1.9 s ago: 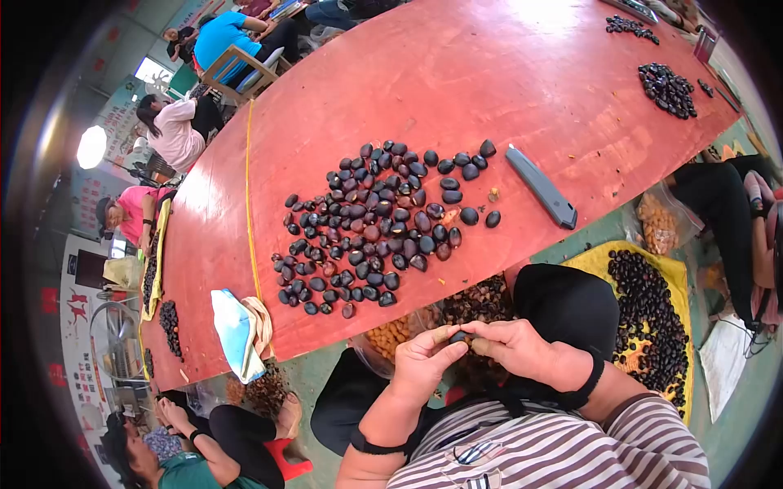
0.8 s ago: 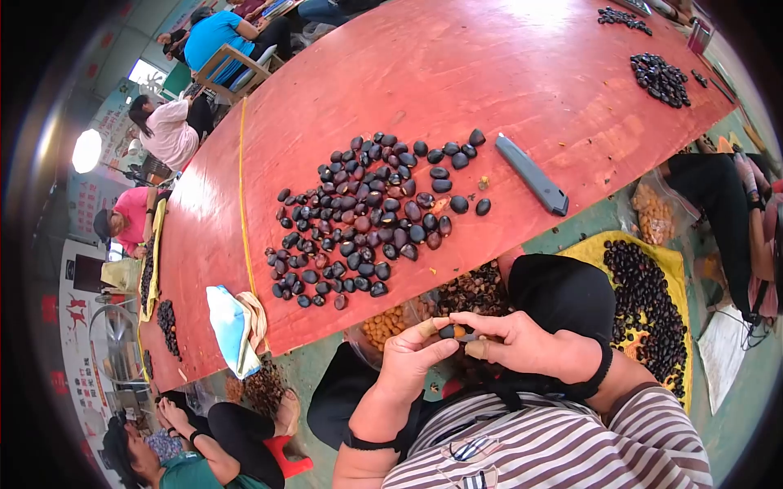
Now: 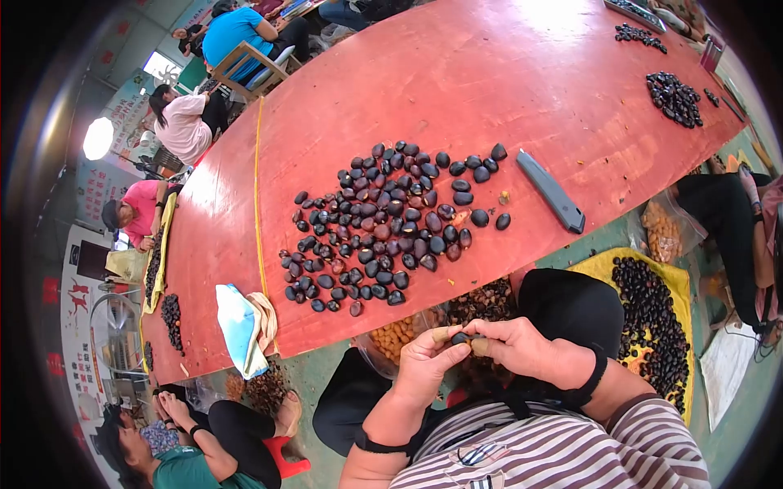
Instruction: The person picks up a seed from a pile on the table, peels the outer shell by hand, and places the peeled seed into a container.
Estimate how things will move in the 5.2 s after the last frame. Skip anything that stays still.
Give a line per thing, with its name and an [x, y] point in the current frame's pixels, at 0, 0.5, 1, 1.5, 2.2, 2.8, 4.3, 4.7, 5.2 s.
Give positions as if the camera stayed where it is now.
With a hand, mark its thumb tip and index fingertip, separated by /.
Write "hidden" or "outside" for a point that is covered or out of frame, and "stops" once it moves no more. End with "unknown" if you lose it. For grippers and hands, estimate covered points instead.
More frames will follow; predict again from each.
dark seed: [460, 339] [461, 334] [465, 339] [465, 342] [470, 337] [473, 339] [459, 344] [457, 347] [448, 353]
small wooden-handled peeling knife: [480, 343] [477, 337] [503, 360] [509, 362] [508, 318] [491, 340] [480, 344] [490, 361] [476, 370]
left hand: [463, 351]/[460, 329] [466, 343]/[463, 325] [469, 348]/[469, 333] [470, 351]/[469, 334] [464, 339]/[465, 317] [471, 350]/[476, 331] [457, 350]/[461, 335] [449, 350]/[456, 338] [440, 359]/[448, 350]
right hand: [475, 347]/[464, 335] [475, 343]/[464, 329] [482, 346]/[468, 337] [485, 345]/[469, 338] [506, 326]/[499, 305] [491, 351]/[473, 326] [476, 350]/[467, 335] [469, 348]/[460, 336] [456, 359]/[448, 346]

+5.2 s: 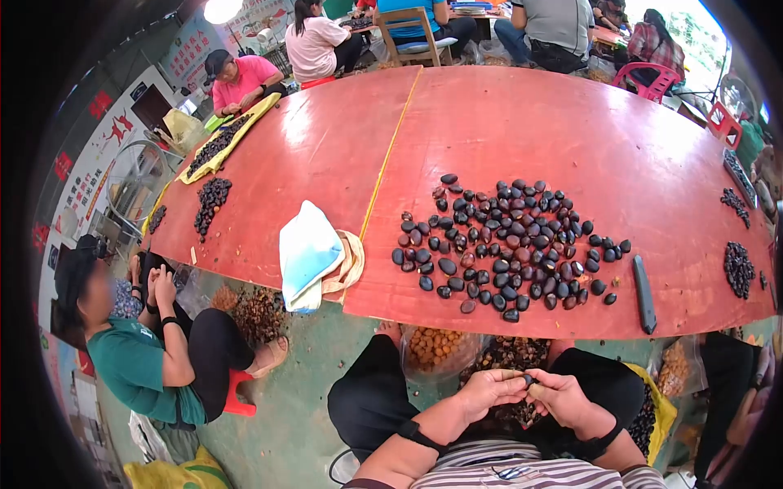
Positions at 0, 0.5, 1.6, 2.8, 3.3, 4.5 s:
dark seed: [398, 257] [398, 257] [399, 255] [523, 388] [522, 384] [524, 375]
small wooden-handled peeling knife: [542, 403] [539, 382] hidden [539, 395] [536, 395] hidden
left hand: [522, 383]/[527, 378] [460, 360]/[457, 351] [403, 260]/[402, 250] [520, 399]/[521, 376] [519, 395]/[520, 375] [522, 384]/[521, 369]
right hand: [532, 388]/[526, 375] [537, 375]/[536, 360] [523, 379]/[521, 371] [537, 402]/[530, 382] [534, 402]/[526, 377] [532, 386]/[527, 373]

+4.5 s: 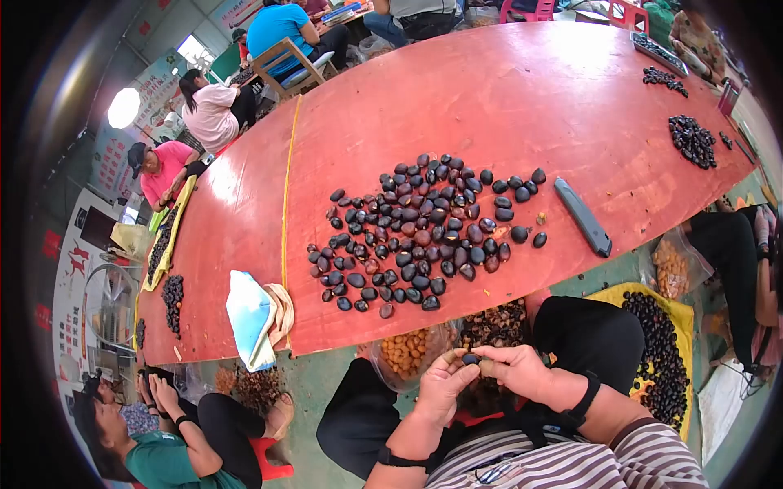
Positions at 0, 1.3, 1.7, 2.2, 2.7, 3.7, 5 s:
dark seed: [470, 358] [477, 359] [476, 362] [482, 368] [488, 365] [486, 368] [477, 360]
small wooden-handled peeling knife: hidden [523, 345] [507, 360] [499, 374] [518, 379] [507, 373] [524, 347]
left hand: [471, 367]/[466, 352] [476, 363]/[480, 346] [474, 372]/[475, 351] [483, 379]/[483, 361] [490, 373]/[489, 355] [488, 381]/[489, 357] [476, 366]/[478, 349]
right hand: [481, 367]/[472, 354] [518, 350]/[513, 336] [506, 371]/[499, 344] [498, 378]/[486, 355] [502, 368]/[490, 355] [506, 385]/[493, 355] [519, 354]/[514, 337]

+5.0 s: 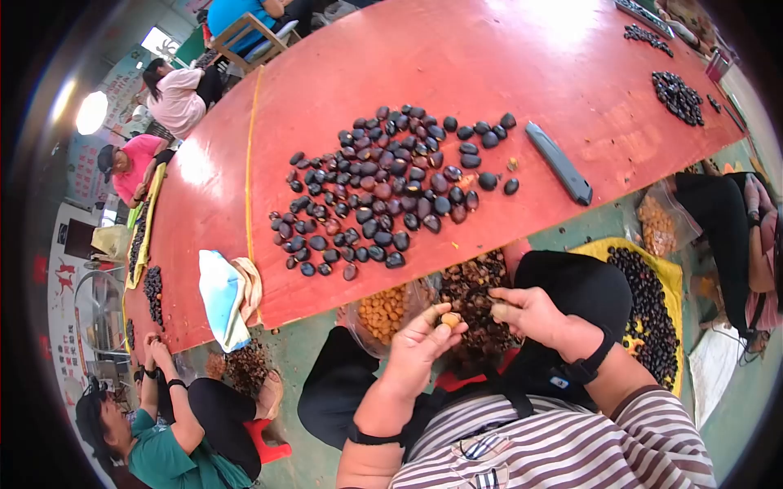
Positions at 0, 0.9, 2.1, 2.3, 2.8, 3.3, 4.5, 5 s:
dark seed: [450, 320] [454, 338] [449, 337] [445, 333] [440, 326] [444, 326] [464, 337] [433, 332]
small wooden-handled peeling knife: [502, 304] hidden [492, 352] [485, 352] [478, 348] [489, 352] [515, 351] [471, 323]
left hand: [448, 327]/[450, 308] [456, 346]/[458, 331] [456, 342]/[461, 335] [452, 338]/[457, 330] [448, 332]/[450, 323] [452, 334]/[451, 325] [465, 352]/[471, 326] [429, 344]/[436, 328]
right hand: [496, 312]/[490, 294] [466, 346]/[451, 331] [465, 340]/[454, 335] [464, 336]/[451, 328] [454, 335]/[445, 327] [464, 332]/[450, 325] [496, 338]/[473, 330] [474, 336]/[459, 310]

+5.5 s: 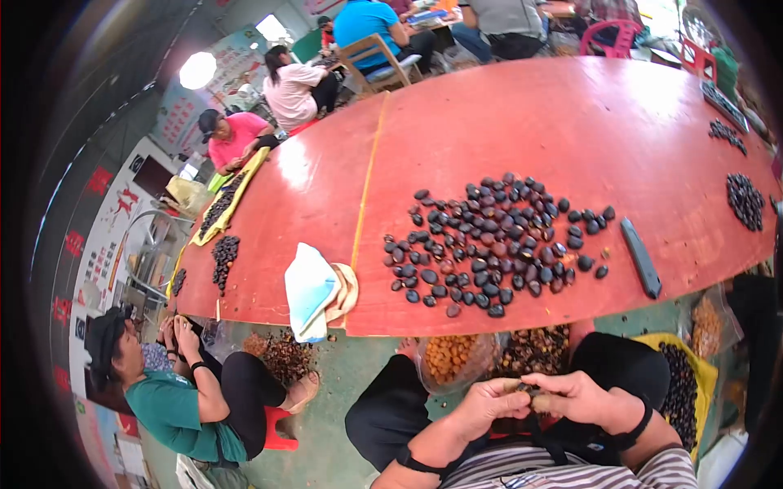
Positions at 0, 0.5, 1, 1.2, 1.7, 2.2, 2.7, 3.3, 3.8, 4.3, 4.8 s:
dark seed: [524, 390] [518, 387] [515, 381] [519, 380] [524, 373] [532, 377] [513, 365] [520, 359] [523, 362] [525, 365] [515, 375]
small wooden-handled peeling knife: [540, 386] [533, 397] hidden hidden hidden hidden [550, 365] [537, 370] [537, 372] [540, 372] [531, 377]
left hand: [523, 398]/[529, 391] [513, 391]/[525, 386] [512, 385]/[526, 377] [513, 385]/[528, 376] [527, 382]/[530, 376] [532, 382]/[541, 375] [506, 371]/[516, 357] [514, 362]/[521, 351] [519, 366]/[524, 355] [521, 368]/[529, 362] [518, 386]/[523, 377]
right hand: [537, 404]/[525, 379] [531, 404]/[518, 377] [523, 394]/[514, 372] [526, 391]/[520, 374] [537, 388]/[528, 370] [545, 385]/[536, 370] [548, 374]/[543, 355] [534, 379]/[525, 353] [535, 382]/[526, 356] [536, 378]/[529, 356] [532, 383]/[522, 371]

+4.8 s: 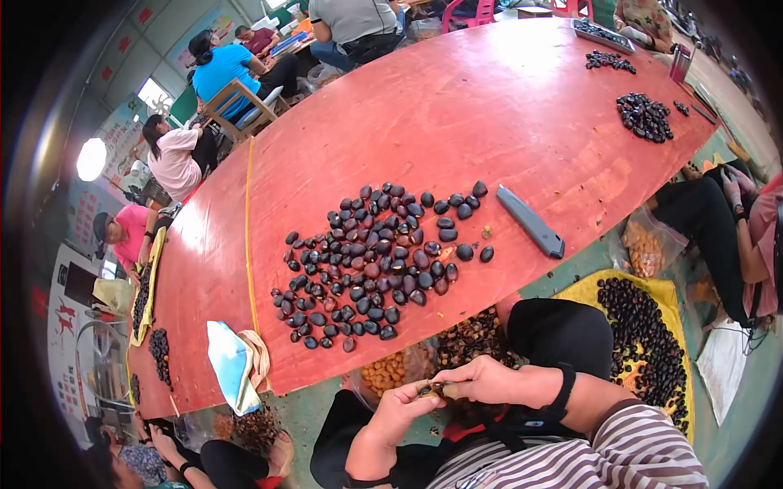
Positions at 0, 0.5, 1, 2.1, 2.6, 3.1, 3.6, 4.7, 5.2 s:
dark seed: [429, 389] [439, 398] [383, 375] hidden hidden hidden hidden hidden hidden
dark seed: [448, 235] [448, 235] [448, 235] [432, 248] [450, 350] [446, 367] [451, 368] [459, 384] [462, 363]
small wooden-handled peeling knife: [445, 386] [444, 347] [468, 354] [471, 344] [470, 359] [463, 373] [469, 372] hidden hidden
left hand: [437, 399]/[442, 387] [443, 406]/[452, 396] [386, 382]/[381, 369] [432, 258]/[432, 240] [451, 363]/[448, 339] [446, 379]/[446, 356] [453, 375]/[451, 360] [464, 395]/[470, 384] [461, 379]/[459, 362]
right hand: [447, 393]/[435, 383] [452, 355]/[442, 343] [468, 365]/[464, 351] [478, 354]/[465, 336] [473, 371]/[458, 330] [466, 383]/[448, 357] [469, 377]/[452, 358] [471, 388]/[458, 379] [481, 367]/[469, 353]

